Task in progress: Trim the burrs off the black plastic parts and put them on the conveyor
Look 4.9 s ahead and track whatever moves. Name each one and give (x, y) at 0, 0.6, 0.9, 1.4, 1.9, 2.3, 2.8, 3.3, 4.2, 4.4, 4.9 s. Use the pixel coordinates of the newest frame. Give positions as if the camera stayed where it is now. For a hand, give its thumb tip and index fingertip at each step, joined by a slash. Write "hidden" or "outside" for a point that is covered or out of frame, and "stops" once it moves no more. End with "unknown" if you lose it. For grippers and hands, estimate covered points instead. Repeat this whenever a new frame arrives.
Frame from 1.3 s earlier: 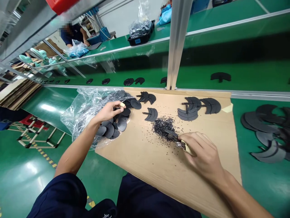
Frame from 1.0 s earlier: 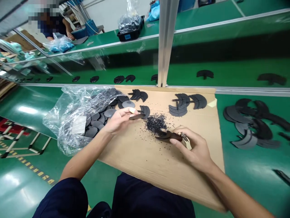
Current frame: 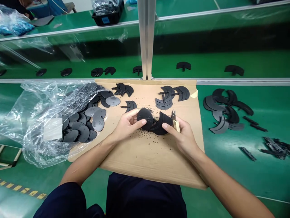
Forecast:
yellow-handled flush cutters: (175, 122) (170, 126) (171, 126) (171, 129) (168, 136) (166, 136) (170, 133) (162, 131) (160, 131) (162, 127) (165, 132)
black oval plastic disc: (145, 118) (151, 125) (152, 124) (150, 126) (149, 130) (148, 132) (148, 127) (146, 129) (146, 130) (147, 130) (145, 128)
black crescent plastic part with stem: (161, 125) (159, 129) (159, 128) (156, 128) (154, 132) (153, 133) (153, 129) (150, 130) stops
left hand: (148, 119)/(148, 115) (152, 125)/(154, 112) (152, 124)/(153, 113) (152, 126)/(152, 126) (154, 134)/(158, 123) (155, 134)/(157, 127) (152, 131)/(155, 123) (150, 133)/(155, 125) (151, 134)/(155, 127) (152, 133)/(155, 126) (150, 130)/(149, 124)
right hand: (163, 121)/(160, 116) (157, 126)/(157, 124) (157, 126)/(158, 124) (156, 130)/(159, 122) (161, 131)/(155, 130) (158, 132)/(155, 132) (157, 132)/(158, 128) (162, 128)/(156, 124) (166, 127)/(159, 126) (168, 124)/(161, 123) (157, 130)/(156, 126)

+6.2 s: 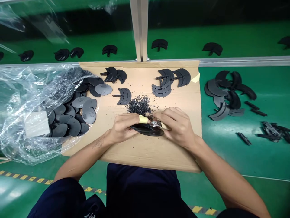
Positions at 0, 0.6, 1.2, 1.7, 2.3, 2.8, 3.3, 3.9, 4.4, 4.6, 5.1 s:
yellow-handled flush cutters: (159, 125) (159, 119) (164, 124) (168, 120) (169, 119) (169, 119) (156, 132) (177, 115) (173, 113) (170, 116) (170, 118)
black oval plastic disc: (146, 128) (148, 126) (141, 120) (117, 72) (84, 51) stops
black crescent plastic part with stem: (150, 131) (152, 129) (144, 123) (119, 72) (85, 51) stops
black oval plastic disc: (103, 89) (103, 89) (103, 89) (103, 89) (103, 89) (103, 89) (103, 89) (121, 99) (149, 114) stops
black crescent plastic part with stem: (77, 53) (77, 53) (77, 53) (77, 53) (71, 37) (69, 30) (130, 136) (161, 136) (158, 120) (151, 120) (149, 120)
left hand: (147, 127)/(152, 123) (149, 126)/(155, 119) (147, 130)/(149, 116) (110, 69)/(113, 71) (87, 44)/(87, 44) (74, 31)/(76, 37) (139, 117)/(144, 116) (122, 101)/(121, 99) (149, 113)/(147, 104) (148, 114)/(146, 105) (150, 115)/(149, 111)
right hand: (156, 120)/(152, 116) (164, 113)/(157, 111) (161, 118)/(155, 119) (166, 114)/(157, 110) unknown

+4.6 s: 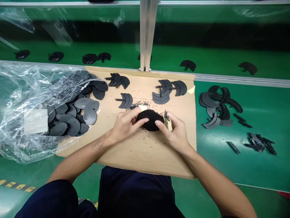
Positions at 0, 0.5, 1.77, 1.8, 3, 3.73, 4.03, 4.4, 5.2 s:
yellow-handled flush cutters: (168, 121) (168, 124) (168, 128) (168, 127) (169, 129) (156, 126) (156, 127) (158, 123) (156, 133)
black oval plastic disc: (148, 119) (148, 120) (144, 121) (144, 121) (144, 123) (146, 128) (146, 127) (143, 122) (144, 127)
black crescent plastic part with stem: (155, 122) (154, 122) (149, 122) (148, 121) (149, 124) (150, 128) (151, 129) (147, 123) (148, 128)
left hand: (149, 118)/(147, 110) (150, 119)/(149, 116) (149, 126)/(150, 118) (149, 125)/(150, 118) (149, 127)/(151, 120) (149, 130)/(151, 125) (149, 131)/(151, 125) (148, 126)/(150, 119) (150, 132)/(151, 123)
right hand: (155, 119)/(159, 121) (156, 120)/(157, 119) (156, 125)/(154, 122) (156, 125)/(154, 122) (158, 125)/(154, 122) (160, 120)/(154, 120) (162, 122)/(155, 122) (159, 122)/(152, 119) (154, 127)/(150, 126)

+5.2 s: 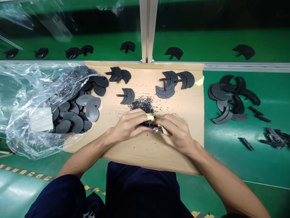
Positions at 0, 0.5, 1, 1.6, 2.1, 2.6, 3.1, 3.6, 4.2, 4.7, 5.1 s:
yellow-handled flush cutters: (160, 130) (160, 129) (159, 130) (161, 129) (175, 117) (188, 112) (173, 120) (169, 121) (167, 120) (164, 126) (164, 127)
black oval plastic disc: (147, 124) (147, 124) (147, 125) (147, 124) (156, 114) (167, 105) (154, 117) (150, 119) (149, 118) (147, 119) (148, 121)
black crescent plastic part with stem: (150, 126) (151, 125) (151, 126) (151, 125) (146, 123) (146, 122) (146, 123) (146, 124) (148, 122) (150, 122) (151, 123)
left hand: (154, 129)/(155, 120) (154, 128)/(154, 121) (153, 128)/(156, 119) (154, 127)/(154, 122) (151, 121)/(154, 111) (148, 117)/(152, 105) (151, 125)/(156, 107) (153, 125)/(157, 108) (152, 121)/(156, 107) (151, 123)/(154, 113) (152, 125)/(157, 115)
right hand: (158, 124)/(154, 123) (159, 125)/(153, 124) (158, 125)/(153, 124) (157, 126)/(153, 125) (163, 113)/(168, 119) (171, 107)/(175, 111) (160, 115)/(163, 117) (158, 117)/(158, 120) (155, 118)/(156, 115) (158, 124)/(154, 121) (160, 123)/(154, 122)

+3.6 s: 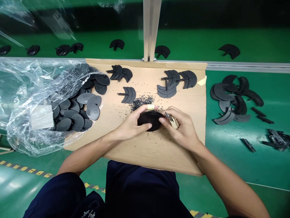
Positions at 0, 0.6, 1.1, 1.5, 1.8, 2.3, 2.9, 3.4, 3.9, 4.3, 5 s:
yellow-handled flush cutters: (171, 121) (169, 119) (166, 126) (166, 127) (165, 128) (163, 128) (167, 127) (169, 128) (168, 128) (183, 123) (163, 123)
black oval plastic disc: (152, 119) (150, 117) (148, 119) (149, 120) (148, 121) (149, 122) (149, 121) (147, 123) (147, 120) (146, 118) (150, 124)
black crescent plastic part with stem: (148, 124) (149, 122) (151, 121) (152, 122) (152, 123) (152, 124) (152, 123) (150, 125) (151, 122) (151, 121) (154, 128)
left hand: (155, 124)/(158, 107) (153, 121)/(157, 106) (152, 123)/(156, 112) (153, 124)/(159, 115) (153, 125)/(158, 115) (153, 126)/(158, 116) (154, 126)/(159, 115) (154, 125)/(157, 118) (151, 121)/(153, 118) (145, 117)/(153, 115) (151, 124)/(155, 121)
right hand: (160, 117)/(160, 120) (156, 117)/(158, 114) (159, 124)/(156, 121) (161, 123)/(156, 122) (162, 124)/(155, 123) (162, 124)/(155, 123) (161, 124)/(157, 123) (160, 124)/(156, 120) (161, 122)/(157, 121) (168, 118)/(164, 117) (165, 116)/(158, 115)

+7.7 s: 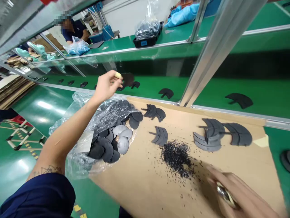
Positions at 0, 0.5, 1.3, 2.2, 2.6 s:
yellow-handled flush cutters: (225, 194) (218, 211) (226, 208) (226, 210) (227, 216)
black crescent plastic part with stem: (127, 79) outside outside (207, 212) outside
black oval plastic disc: hidden hidden (177, 183) (186, 185) (195, 194)
left hand: (120, 83)/(121, 83) (150, 164)/(150, 158) (175, 179)/(174, 167) (193, 182)/(185, 173) (198, 192)/(192, 179)
right hand: (215, 184)/(211, 167) (196, 198)/(201, 201) (204, 194)/(221, 209) (203, 195)/(206, 200) (204, 197)/(202, 191)

